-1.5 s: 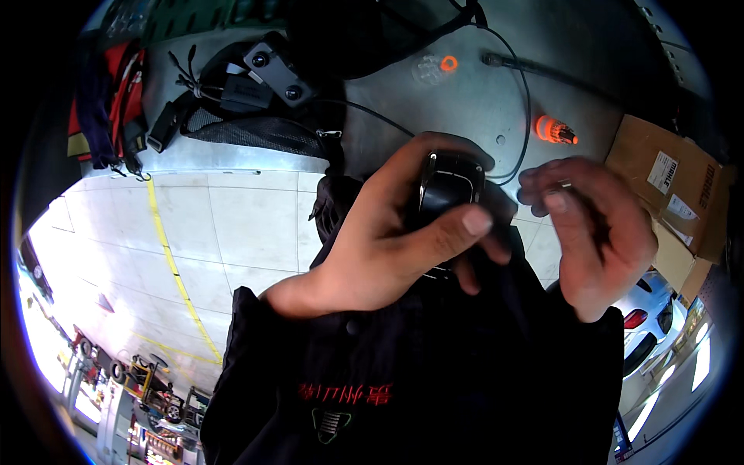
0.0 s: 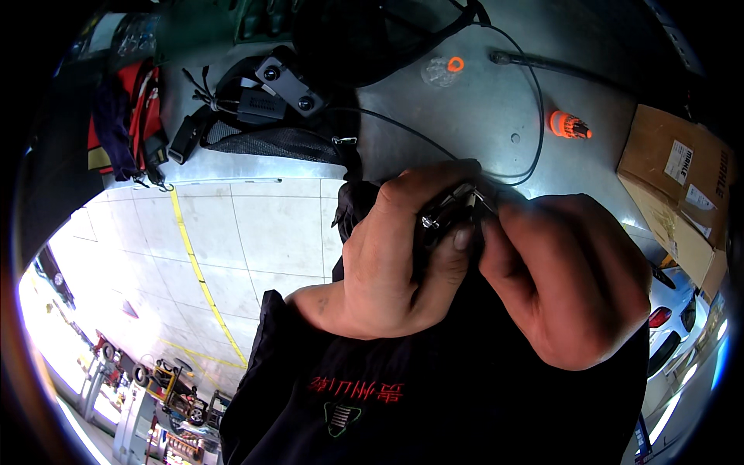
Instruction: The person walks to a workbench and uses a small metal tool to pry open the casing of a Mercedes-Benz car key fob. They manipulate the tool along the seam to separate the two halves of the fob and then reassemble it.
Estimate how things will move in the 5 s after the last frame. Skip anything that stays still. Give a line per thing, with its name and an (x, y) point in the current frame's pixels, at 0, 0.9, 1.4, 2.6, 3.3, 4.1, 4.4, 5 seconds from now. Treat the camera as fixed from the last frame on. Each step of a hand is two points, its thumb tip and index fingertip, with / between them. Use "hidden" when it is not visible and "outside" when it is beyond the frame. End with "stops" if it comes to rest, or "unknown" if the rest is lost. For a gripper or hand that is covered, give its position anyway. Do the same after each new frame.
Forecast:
black and chrome Mercedes key fob: (448, 214) (448, 236) (450, 231) (428, 179) (416, 173) (524, 214) (542, 215) (567, 242)
small metal screwdriver bit: (485, 201) (486, 210) (474, 199) (436, 185) (442, 165) (531, 228) (548, 230) (573, 250)
left hand: (457, 220)/(456, 167) (450, 295)/(467, 177) (452, 246)/(461, 160) (422, 183)/(430, 123) (409, 181)/(401, 133) (512, 240)/(504, 145) (536, 236)/(525, 143) (585, 273)/(538, 156)
right hand: (489, 213)/(513, 201) (489, 227)/(502, 196) (491, 211)/(483, 190) (456, 201)/(455, 188) (460, 175)/(446, 170) (547, 228)/(562, 218) (564, 229)/(578, 221) (591, 249)/(573, 252)

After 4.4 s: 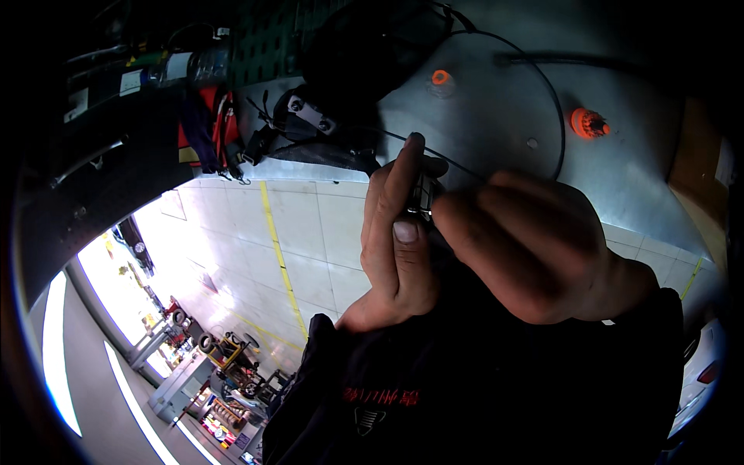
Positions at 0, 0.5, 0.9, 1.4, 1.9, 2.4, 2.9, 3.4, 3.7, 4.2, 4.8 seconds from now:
black and chrome Mercedes key fob: (421, 198) (444, 223) (426, 229) (443, 252) (470, 251) (494, 274) (482, 235) (481, 251) (471, 238) (452, 232) (449, 282)
small metal screwdriver bit: (425, 212) (452, 232) (464, 227) (454, 262) (479, 264) (497, 277) (489, 248) (485, 261) (493, 248) (507, 273) (472, 324)
left hand: (401, 214)/(404, 139) (455, 255)/(418, 147) (395, 266)/(437, 182) (414, 317)/(448, 180) (466, 292)/(441, 183) (492, 311)/(462, 191) (473, 257)/(464, 176) (486, 291)/(456, 177) (436, 270)/(444, 158) (376, 194)/(468, 135) (392, 255)/(463, 226)
right hand: (467, 216)/(462, 204) (476, 233)/(464, 237) (488, 235)/(475, 239) (483, 276)/(485, 260) (502, 277)/(504, 263) (519, 271)/(498, 288) (504, 245)/(510, 236) (500, 272)/(500, 257) (522, 242)/(499, 244) (532, 269)/(535, 259) (483, 306)/(487, 313)

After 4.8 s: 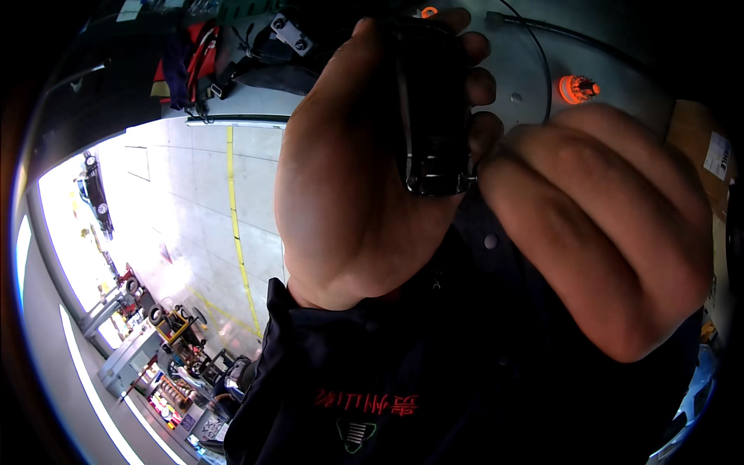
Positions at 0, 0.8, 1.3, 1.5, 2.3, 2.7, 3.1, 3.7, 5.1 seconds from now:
black and chrome Mercedes key fob: (432, 110) (408, 117) (402, 111) (388, 109) (363, 100) (392, 90) (371, 87) (355, 100) hidden
small metal screwdriver bit: (472, 178) (474, 166) (476, 157) (476, 154) (442, 199) hidden hidden hidden hidden
left hand: (354, 47)/(455, 23) (361, 51)/(438, 28) (276, 59)/outside (251, 85)/outside (251, 69)/outside (306, 52)/(382, 9) (283, 69)/(339, 4) (334, 79)/(362, 75) (292, 310)/(297, 311)
right hand: (489, 145)/(499, 147) (495, 139)/(489, 132) (500, 134)/(487, 124) (504, 134)/(491, 126) (455, 197)/(466, 154) (460, 168)/(459, 159) (477, 169)/(461, 143) (468, 88)/(472, 81) (183, 223)/(180, 218)

